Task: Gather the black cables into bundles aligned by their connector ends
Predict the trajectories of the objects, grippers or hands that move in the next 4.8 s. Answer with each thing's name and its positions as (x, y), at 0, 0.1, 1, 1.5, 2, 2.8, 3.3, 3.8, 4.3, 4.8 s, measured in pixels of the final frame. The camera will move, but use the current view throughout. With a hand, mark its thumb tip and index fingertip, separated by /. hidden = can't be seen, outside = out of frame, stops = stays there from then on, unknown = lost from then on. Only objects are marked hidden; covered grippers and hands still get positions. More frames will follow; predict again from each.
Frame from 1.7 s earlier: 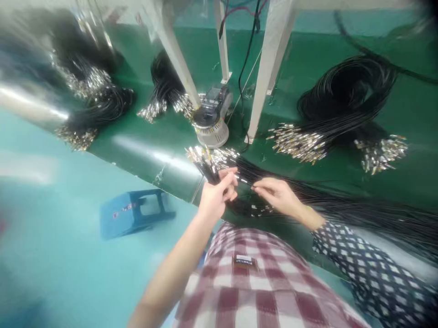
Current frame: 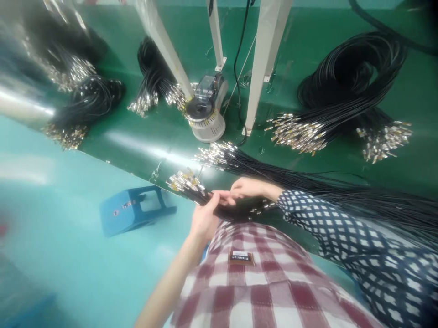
bundle of black cables with metal connectors: (204, 199) (203, 200) (205, 185) (204, 187) (203, 185) (205, 190) (194, 197) (194, 193) (199, 184) (194, 190)
left hand: (219, 191)/(228, 195) (216, 191)/(224, 196) (224, 175)/(228, 172) (222, 176)/(227, 179) (219, 174)/(226, 175) (217, 178)/(228, 185) (195, 180)/(203, 194) (207, 180)/(211, 180) (218, 172)/(221, 171) (209, 175)/(209, 177)
right hand: (229, 195)/(233, 198) (234, 188)/(236, 191) (259, 201)/(256, 203) (225, 182)/(225, 186) (262, 191)/(258, 187) (263, 188)/(269, 203) (257, 179)/(260, 180) (254, 181)/(258, 183) (252, 199)/(255, 199) (260, 204)/(260, 201)

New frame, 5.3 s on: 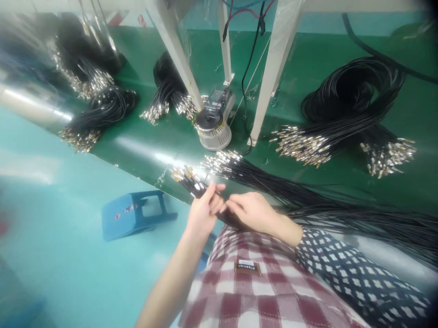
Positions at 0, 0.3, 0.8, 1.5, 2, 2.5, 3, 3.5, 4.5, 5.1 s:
bundle of black cables with metal connectors: (204, 194) (204, 196) (208, 192) (211, 198) (208, 196) (209, 199) (211, 195) (212, 191) stops
left hand: (216, 181)/(226, 187) (210, 180)/(220, 191) (223, 183)/(226, 182) (229, 187)/(233, 181) (225, 184)/(231, 179) (217, 184)/(222, 197) (225, 183)/(225, 186) (228, 181)/(233, 179) stops
right hand: (231, 201)/(235, 212) (256, 181)/(261, 183) (272, 209)/(272, 212) (236, 193)/(235, 194) (261, 202)/(258, 204) (251, 184)/(249, 186) (265, 184)/(264, 184) (270, 203)/(269, 206) (255, 199)/(256, 212) (257, 212)/(260, 214)

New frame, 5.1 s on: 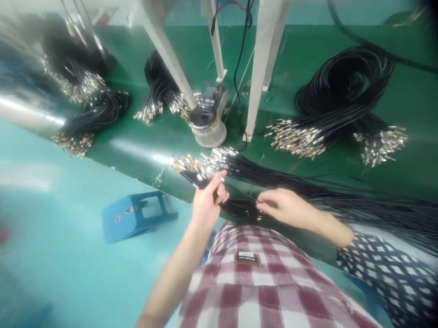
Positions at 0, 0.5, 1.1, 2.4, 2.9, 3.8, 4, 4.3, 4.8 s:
bundle of black cables with metal connectors: (207, 186) (215, 189) (189, 197) (199, 189) (198, 192) (198, 198) (198, 199) (201, 189) (198, 192)
left hand: (220, 174)/(226, 174) (232, 181)/(235, 175) (196, 176)/(198, 202) (211, 178)/(212, 176) (208, 179)/(214, 178) (201, 184)/(206, 191) (201, 184)/(206, 184) (215, 181)/(216, 182) (212, 182)/(213, 184)
right hand: (252, 205)/(255, 208) (236, 187)/(240, 201) (253, 170)/(253, 170) (232, 188)/(234, 190) (215, 187)/(219, 190) (220, 185)/(224, 186) (226, 183)/(227, 184) (224, 195)/(226, 195) (236, 201)/(239, 198)

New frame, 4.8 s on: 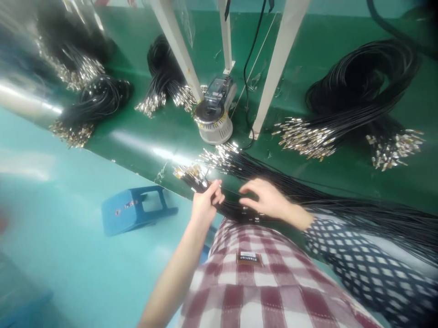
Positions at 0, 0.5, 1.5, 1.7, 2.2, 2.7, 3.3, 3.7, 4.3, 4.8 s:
left hand: (221, 182)/(221, 184) (220, 182)/(225, 181) (225, 181)/(224, 185) (221, 182)/(218, 186) (218, 181)/(222, 180) (211, 179)/(210, 193) (214, 177)/(217, 178) (215, 178)/(218, 180) (215, 177)/(221, 179) (210, 176)/(210, 195)
right hand: (245, 201)/(247, 199) (219, 184)/(223, 197) (235, 193)/(239, 195) (249, 202)/(252, 205) (221, 187)/(222, 198) (241, 180)/(242, 182) (270, 213)/(274, 215) (226, 190)/(231, 197) (225, 189)/(229, 198) (241, 171)/(241, 171)

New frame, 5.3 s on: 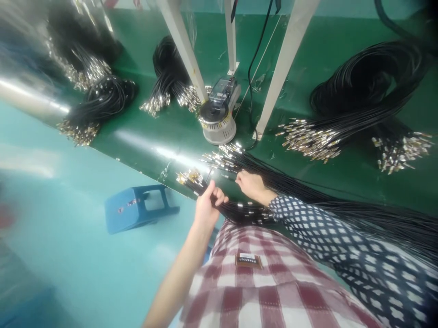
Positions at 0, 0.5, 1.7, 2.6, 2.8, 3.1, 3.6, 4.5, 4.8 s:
bundle of black cables with metal connectors: (207, 195) (217, 188) (211, 190) (215, 187) (214, 190) (214, 189) (213, 189) (215, 189) (217, 191)
left hand: (216, 179)/(215, 192) (236, 181)/(231, 186) (217, 178)/(217, 196) (233, 180)/(231, 185) (228, 179)/(228, 182) (226, 177)/(229, 178) (221, 177)/(220, 192) (229, 180)/(229, 182) (233, 183)/(227, 190)
right hand: (238, 181)/(239, 183) (239, 190)/(242, 192) (246, 172)/(247, 172) (237, 190)/(241, 197) (266, 209)/(270, 214) (248, 192)/(248, 202) (244, 173)/(245, 172) (258, 201)/(261, 201) (236, 189)/(238, 194)

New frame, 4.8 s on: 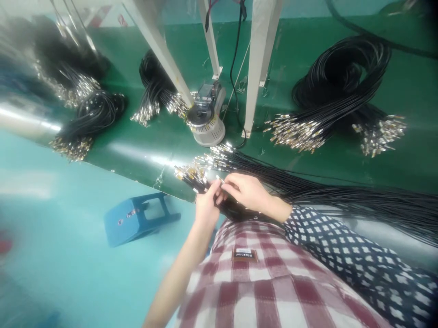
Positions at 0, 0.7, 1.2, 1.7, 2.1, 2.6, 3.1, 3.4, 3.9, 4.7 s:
left hand: (221, 180)/(217, 189) (211, 180)/(219, 185) (213, 177)/(214, 188) (232, 183)/(230, 183) (228, 189)/(227, 187) (227, 189)/(227, 182) (230, 184)/(226, 183) (219, 179)/(219, 176) (211, 177)/(212, 190) (215, 177)/(215, 185)
right hand: (226, 187)/(228, 191) (218, 187)/(223, 197) (241, 172)/(242, 173) (238, 190)/(243, 190) (266, 191)/(266, 191) (238, 188)/(237, 194) (250, 192)/(248, 197) (263, 192)/(263, 200) (243, 173)/(243, 173) (243, 174)/(245, 175)

